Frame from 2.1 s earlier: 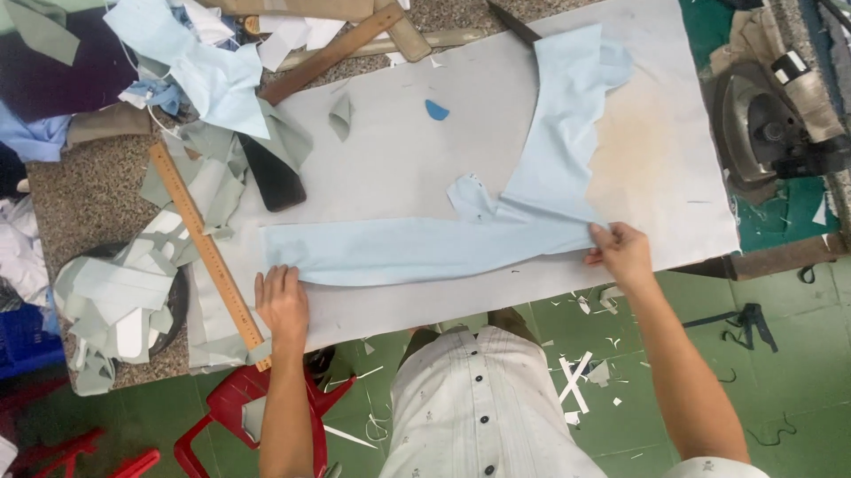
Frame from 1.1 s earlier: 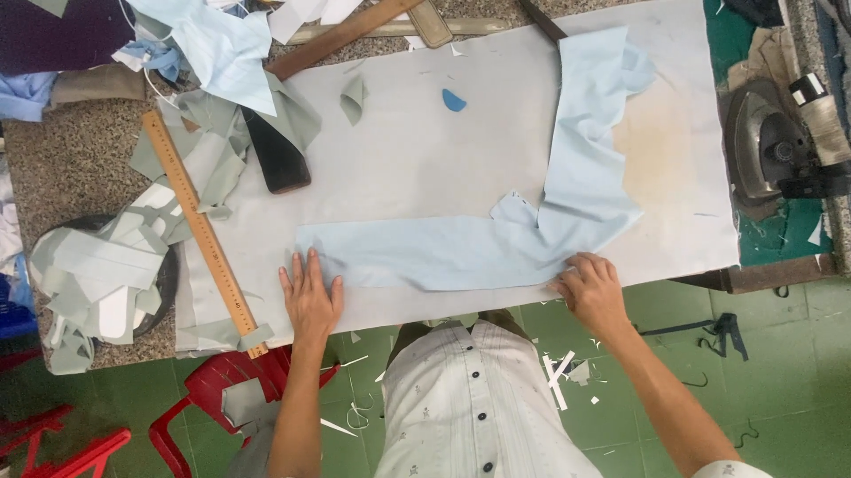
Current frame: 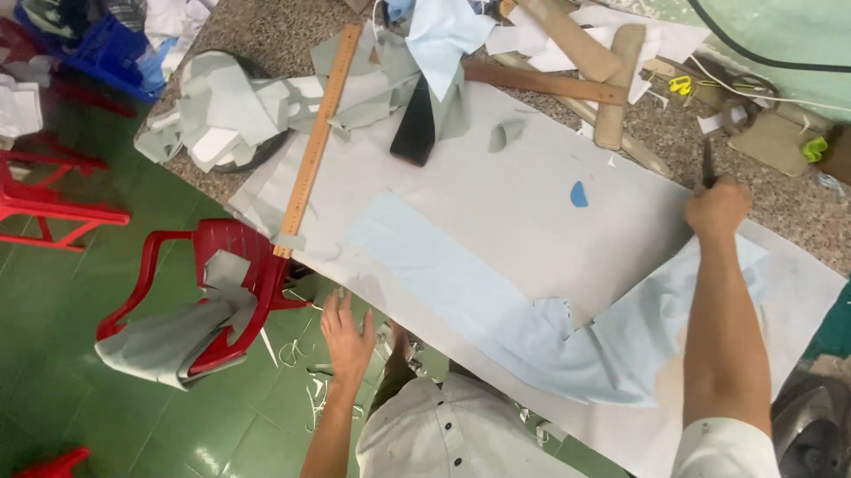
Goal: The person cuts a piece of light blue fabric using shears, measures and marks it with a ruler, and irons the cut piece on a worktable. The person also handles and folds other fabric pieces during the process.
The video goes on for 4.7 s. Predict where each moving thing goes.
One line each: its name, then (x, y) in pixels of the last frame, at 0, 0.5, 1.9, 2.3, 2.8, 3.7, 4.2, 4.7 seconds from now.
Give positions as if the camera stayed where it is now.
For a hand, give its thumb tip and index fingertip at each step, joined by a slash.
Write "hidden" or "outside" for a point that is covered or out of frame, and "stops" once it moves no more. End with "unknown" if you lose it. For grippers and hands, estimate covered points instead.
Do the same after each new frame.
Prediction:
large dark tailor's shears: (709, 175) (720, 202) (358, 317) (352, 293) (368, 282) (446, 433) (485, 405) (507, 384)
left hand: (368, 310)/(350, 292) (445, 286)/(434, 261) (357, 249)/(370, 226) (354, 249)/(367, 226) (352, 247)/(364, 223) (377, 258)/(370, 218) (420, 284)/(418, 246) (421, 283)/(420, 246)
right hand: (700, 184)/(715, 189) (704, 198)/(715, 200) (335, 349)/(337, 334) (328, 310)/(327, 309) (348, 304)/(335, 311) (419, 463)/(406, 455) (466, 436)/(450, 428) (495, 416)/(476, 406)

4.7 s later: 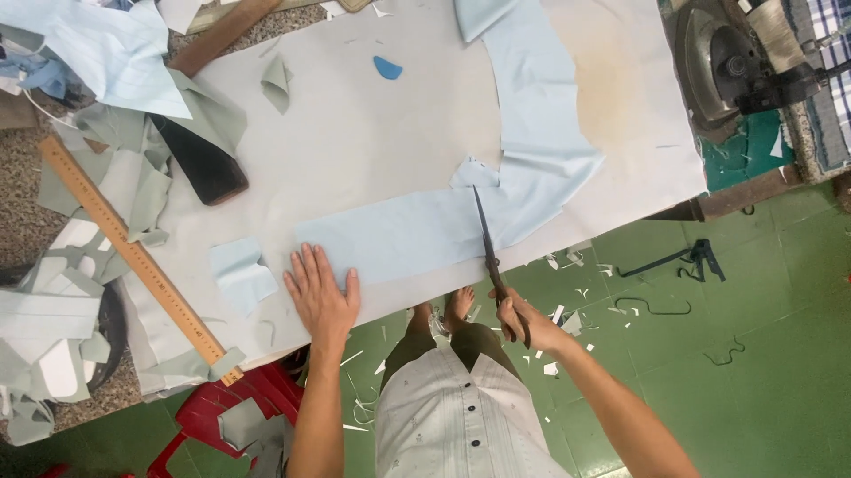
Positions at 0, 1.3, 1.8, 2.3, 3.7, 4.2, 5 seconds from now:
light blue fabric rectangle: hidden (381, 247) (361, 248) stops
large dark tailor's shears: (493, 264) (536, 189) (359, 138) (356, 142) (341, 132) (490, 269) (406, 125)
light wooden straight ruler: (140, 259) (140, 259) (140, 259) (159, 262) (257, 370) (333, 244) (369, 266)
blue tailor's chalk: (387, 68) (387, 68) (387, 68) (397, 74) (465, 101) stops
left hand: (352, 272)/(317, 248) (300, 274)/(287, 282) (227, 280)/(206, 279) (183, 275)/(165, 282) (275, 376)/(282, 374) (342, 255)/(344, 254) (376, 275)/(376, 270)
right hand: (506, 296)/(491, 304) (557, 226)/(552, 223) (404, 160)/(382, 146) (401, 81)/(412, 69) (391, 129)/(369, 118) (498, 326)/(503, 314) (429, 174)/(427, 146)

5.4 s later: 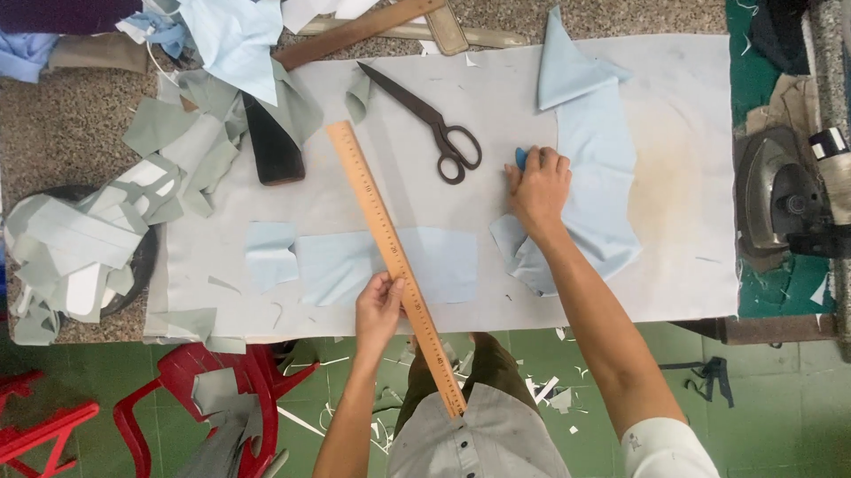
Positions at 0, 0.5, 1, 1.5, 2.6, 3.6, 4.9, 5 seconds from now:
small light blue fabric offcut: (271, 254) (271, 254) (271, 254) (271, 254) (271, 254) (271, 254) (260, 241) (250, 244)
large dark tailor's shears: (431, 117) (431, 117) (431, 117) (431, 117) (431, 117) (431, 117) (483, 159) (507, 214)
light wooden straight ruler: (398, 268) (444, 308) (463, 292) (461, 287) (320, 254) (198, 230) stops
blue tailor's chalk: (521, 158) (537, 238) (512, 277) (477, 238) (487, 199) stops
left hand: (405, 283)/(407, 280) (443, 300)/(441, 300) (462, 289)/(460, 296) (460, 289)/(459, 295) (311, 267)/(311, 261) (203, 241)/(199, 235) (298, 281)/(262, 255) (296, 277)/(257, 254)
right hand: (511, 167)/(527, 152) (531, 244)/(542, 244) (509, 287)/(515, 276) (479, 248)/(480, 235) (499, 192)/(512, 178) unknown

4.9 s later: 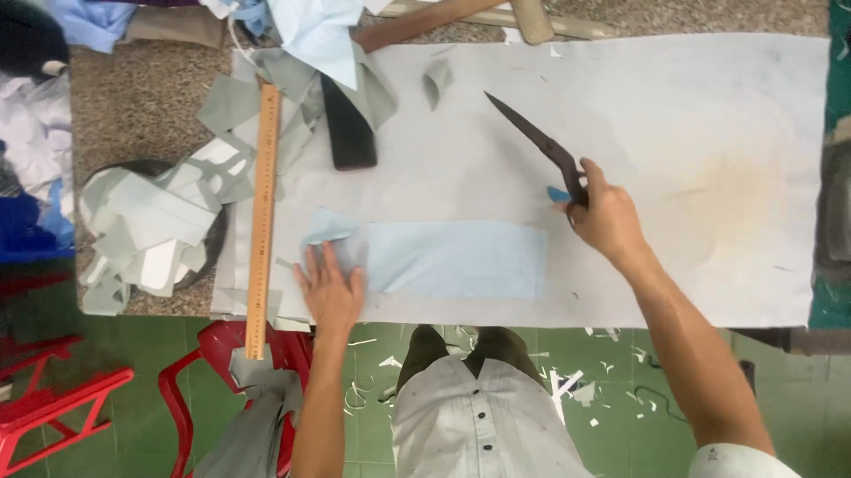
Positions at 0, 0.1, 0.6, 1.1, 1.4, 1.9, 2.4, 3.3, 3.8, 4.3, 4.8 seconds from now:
large dark tailor's shears: (558, 157) (580, 215) (543, 391) (535, 351) (536, 352) (535, 334) (540, 310) (639, 258) (654, 295) (619, 285) (572, 274)
left hand: (359, 270)/(327, 242) (359, 266)/(324, 242) (422, 275)/(397, 243) (422, 273)/(397, 241) (423, 274)/(397, 241) (422, 274)/(396, 242) (423, 276)/(396, 243) (539, 280)/(495, 260) (559, 311)/(515, 291) (535, 273)/(528, 269) (538, 271)/(536, 268)
right hand: (561, 215)/(577, 172) (559, 280)/(580, 246) (547, 440)/(526, 426) (530, 391)/(518, 392) (534, 389)/(520, 396) (529, 369)/(520, 376) (528, 343)/(525, 360) (675, 299)/(664, 291) (705, 317)/(692, 318) (668, 304)/(650, 308) (609, 303)/(606, 301)

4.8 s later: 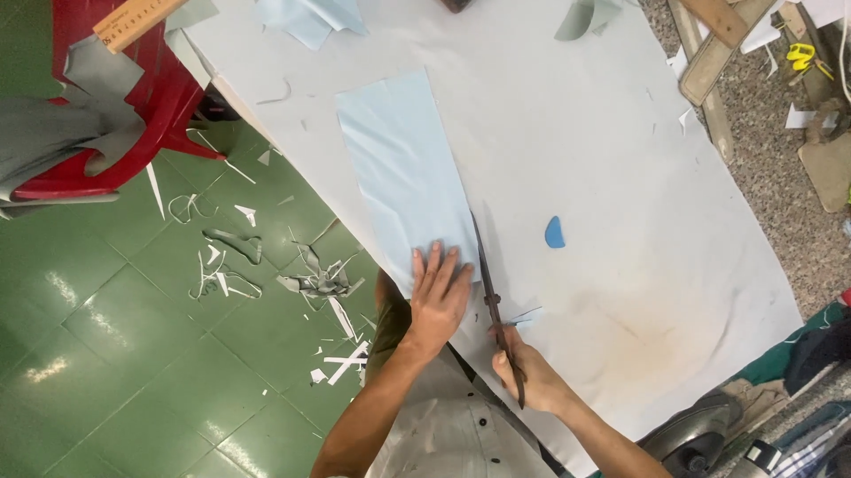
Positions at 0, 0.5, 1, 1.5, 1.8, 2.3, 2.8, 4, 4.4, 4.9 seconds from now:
light blue fabric rectangle: (408, 177) (408, 177) (419, 176) (334, 75) outside (360, 56) (464, 167) stops
large dark tailor's shears: (492, 300) (503, 292) (630, 283) (690, 183) stops
blue tailor's chalk: (555, 232) (555, 232) (555, 232) (555, 232) (555, 232) (543, 228) outside hidden hidden hidden
left hand: (468, 271)/(471, 267) (470, 271)/(471, 266) (438, 219)/(457, 209) outside outside (480, 104)/(475, 101) (685, 214)/(694, 195) (455, 165)/(463, 122) (385, 175)/(409, 124) (507, 357)/(531, 317)
right hand: (495, 350)/(487, 344) (502, 343)/(498, 337) (601, 319)/(590, 319) (652, 233)/(681, 210) (585, 264)/(635, 261) (531, 228)/(557, 228) outside (528, 243)/(566, 222) (422, 264)/(467, 243) (640, 445)/outside

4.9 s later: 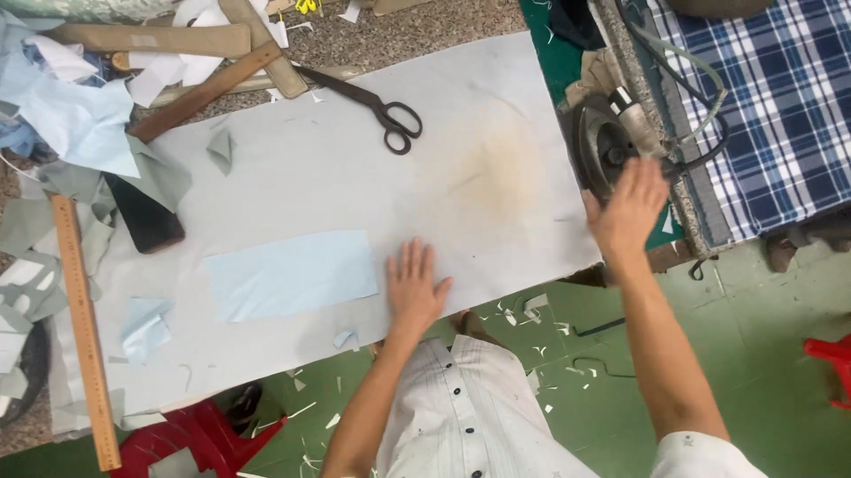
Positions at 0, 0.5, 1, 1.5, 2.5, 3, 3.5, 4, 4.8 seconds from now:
small light blue fabric offcut: (145, 328) (145, 328) (145, 328) (55, 324) (68, 327) stops
metal steam iron: (618, 146) (616, 148) (549, 170) (255, 274) (318, 267) (343, 255) (368, 250) (378, 237) (241, 305)
left hand: (450, 283)/(430, 250) (432, 303)/(413, 276) (290, 360)/(272, 343) (117, 325)/(100, 310) (281, 286)/(261, 250) (279, 286)/(259, 250) (279, 284)/(261, 250) (187, 329)/(150, 316) (189, 327)/(150, 309)
right hand: (578, 199)/(623, 163) (622, 114)/(630, 113) (543, 142)/(561, 138) (230, 255)/(265, 245) (303, 246)/(333, 252) (331, 230)/(360, 240) (354, 225)/(380, 233) (353, 218)/(390, 211) (195, 313)/(225, 295)

